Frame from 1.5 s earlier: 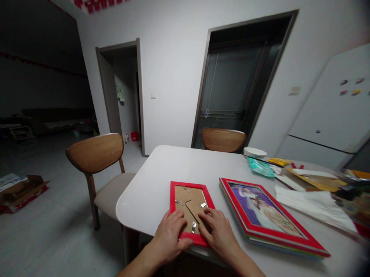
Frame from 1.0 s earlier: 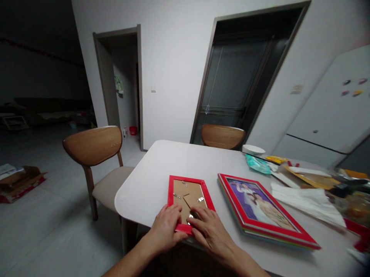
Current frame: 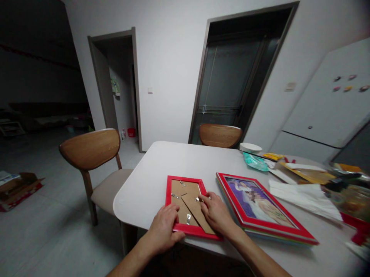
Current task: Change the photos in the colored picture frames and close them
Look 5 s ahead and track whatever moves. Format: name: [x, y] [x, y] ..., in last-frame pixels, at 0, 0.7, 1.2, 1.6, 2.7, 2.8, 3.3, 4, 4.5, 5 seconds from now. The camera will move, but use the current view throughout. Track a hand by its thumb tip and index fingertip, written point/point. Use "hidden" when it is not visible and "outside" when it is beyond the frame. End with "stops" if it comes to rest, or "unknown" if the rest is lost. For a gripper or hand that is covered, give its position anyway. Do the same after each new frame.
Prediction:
red picture frame: [190, 205] [188, 207] [187, 208] [187, 210] [233, 188] [254, 188] [267, 202] [192, 164] [196, 161] [196, 161]
brown backing board with stand: [188, 204] [188, 206] [188, 207] [187, 212] hidden hidden hidden hidden hidden hidden
wedding photo with red dress: hidden hidden hidden hidden [236, 186] [256, 187] [269, 200] [193, 162] [197, 158] [197, 158]
red picture frame: [258, 203] [258, 203] [258, 203] [258, 203] [258, 203] [258, 205] [256, 216] [190, 177] [193, 165] [193, 165]
left hand: [182, 236]/[181, 223] [183, 242]/[182, 225] [185, 245]/[182, 227] [184, 247]/[181, 226] [218, 196]/[199, 173] [240, 202]/[219, 177] [260, 225]/[240, 198] [178, 179]/[171, 166] [187, 154]/[177, 140] [201, 148]/[205, 158]
right hand: [202, 201]/[198, 198] [175, 196]/[175, 200] [175, 196]/[175, 201] [184, 184]/[184, 186] [246, 188]/[240, 176] [264, 185]/[254, 173] [294, 207]/[280, 205] [203, 166]/[203, 164] [217, 153]/[225, 136] [225, 155]/[215, 162]

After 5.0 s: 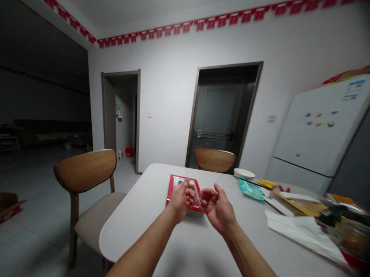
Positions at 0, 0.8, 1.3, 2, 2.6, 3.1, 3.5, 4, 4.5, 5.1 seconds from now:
red picture frame: [185, 189] [186, 191] [217, 220] [198, 255] [194, 257] [192, 255] [192, 254] [193, 257] [193, 255] [204, 260]
brown backing board with stand: hidden hidden hidden [198, 253] [192, 255] [190, 253] [190, 251] [190, 255] [191, 249] [201, 254]
left hand: [191, 177]/[196, 187] [178, 205]/[173, 193] [205, 211]/[195, 192] [175, 252]/[172, 223] [171, 251]/[172, 225] [170, 250]/[170, 225] [170, 250]/[169, 226] [170, 251]/[169, 226] [171, 251]/[171, 226] [184, 250]/[179, 228]
right hand: [213, 184]/[205, 191] [200, 199]/[203, 206] [227, 229]/[229, 210] outside/[167, 266] [211, 249]/[206, 246] [196, 240]/[193, 238] [177, 235]/[177, 239] [187, 224]/[185, 221] outside/[191, 276] [210, 260]/[203, 245]

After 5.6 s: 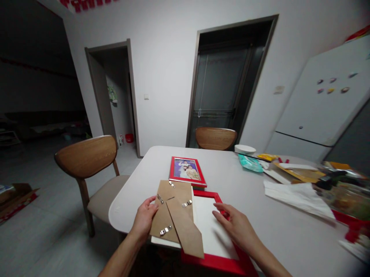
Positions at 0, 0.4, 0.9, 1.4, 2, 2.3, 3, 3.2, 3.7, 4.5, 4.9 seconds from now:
red picture frame: [213, 231] [216, 232] [210, 227] [214, 228] [221, 227] [218, 230] stops
brown backing board with stand: [176, 215] [191, 221] [162, 216] [165, 216] [156, 214] stops
wedding photo with red dress: [212, 227] [212, 227] [212, 227] [212, 226] [192, 210] [180, 216] [189, 222] [186, 217] [194, 208] [217, 224] [216, 224]
left hand: [162, 204]/[160, 197] [175, 209]/[175, 207] [148, 205]/[146, 197] [159, 219]/[160, 205] [204, 232]/[206, 206] [169, 227]/[168, 206] [186, 250]/[189, 223] [192, 253]/[199, 224] [183, 214]/[181, 198] [204, 259]/[206, 235] [209, 267]/[207, 239]
right hand: [212, 210]/[210, 203] [216, 209]/[212, 200] [220, 214]/[216, 209] [231, 215]/[232, 204] [229, 206]/[229, 195] [234, 213]/[232, 207] [210, 216]/[208, 208] [198, 212]/[193, 208] [199, 209]/[198, 203] [232, 215]/[229, 201] [229, 212]/[224, 202]

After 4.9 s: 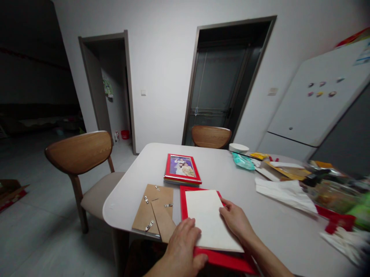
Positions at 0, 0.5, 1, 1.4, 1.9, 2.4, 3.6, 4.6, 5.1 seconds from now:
red picture frame: [211, 226] [211, 226] [211, 226] [211, 226] [201, 219] [196, 216] [198, 216] [196, 215] [194, 217]
brown backing board with stand: [154, 211] [154, 211] [155, 209] [189, 217] [201, 216] [196, 213] [200, 213] [193, 210] [191, 215]
left hand: [202, 260]/[201, 233] [188, 259]/[189, 229] [148, 234]/[149, 213] [193, 253]/[188, 225] [207, 262]/[200, 234] [192, 256]/[189, 243] [193, 254]/[190, 241] [190, 253]/[189, 236] [189, 255]/[188, 243]
right hand: [222, 208]/[218, 199] [214, 208]/[214, 202] [160, 230]/[159, 217] [213, 237]/[203, 220] [217, 234]/[209, 222] [216, 228]/[211, 222] [204, 244]/[194, 236] [197, 226]/[189, 218] [182, 209]/[180, 212]

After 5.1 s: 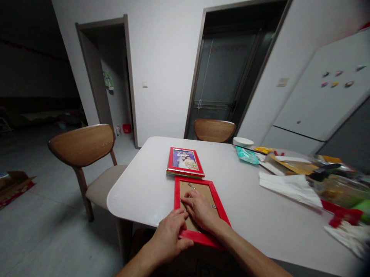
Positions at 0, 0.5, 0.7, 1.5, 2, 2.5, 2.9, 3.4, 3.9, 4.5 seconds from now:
red picture frame: [198, 209] [200, 213] [201, 215] [209, 219] [240, 205] [253, 203] [243, 202] [249, 205] stops
brown backing board with stand: [197, 208] [197, 214] [198, 214] [209, 217] hidden hidden hidden hidden hidden hidden
wedding photo with red dress: hidden hidden hidden hidden [244, 197] [253, 201] [242, 199] [249, 204] stops
red picture frame: [185, 161] [185, 161] [185, 161] [185, 161] [185, 161] [185, 161] [185, 161] [189, 164] [196, 201] [194, 211]
brown backing board with stand: hidden hidden hidden hidden hidden hidden hidden hidden [198, 196] [194, 208]
left hand: [192, 245]/[190, 233] [192, 251]/[190, 233] [188, 250]/[189, 228] [212, 263]/[213, 237] [245, 223]/[230, 197] [243, 224]/[236, 206] [202, 193]/[197, 176] [181, 181]/[180, 176] [188, 187]/[188, 176] [173, 208]/[170, 189]
right hand: [185, 201]/[182, 205] [192, 184]/[195, 187] [193, 183]/[196, 186] [228, 192]/[223, 193] [246, 208]/[242, 198] [266, 198]/[260, 193] [239, 185]/[237, 180] [204, 168]/[201, 168] [212, 235]/[205, 213] [180, 242]/[170, 230]

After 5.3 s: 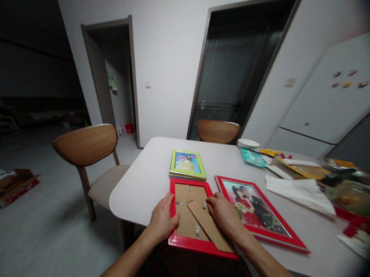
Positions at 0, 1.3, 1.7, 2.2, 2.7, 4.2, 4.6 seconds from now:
red picture frame: [197, 214] [197, 215] [196, 215] [197, 214] [208, 233] [205, 218] [203, 218]
wedding photo with purple background: hidden hidden hidden hidden [206, 217] [171, 206] [172, 207]
brown backing board with stand: [195, 213] [194, 214] [194, 211] [195, 211] [175, 203] [146, 198] [146, 198]
left hand: [176, 215]/[174, 194] [175, 215]/[174, 194] [176, 214]/[175, 195] [177, 214]/[174, 194] [161, 192]/[162, 191] [153, 217]/[152, 199] [159, 223]/[158, 204]
right hand: [210, 204]/[206, 205] [192, 195]/[189, 188] [201, 234]/[195, 233] [202, 218]/[196, 205] [202, 202]/[200, 192] [222, 205]/[219, 196] [212, 205]/[209, 197]

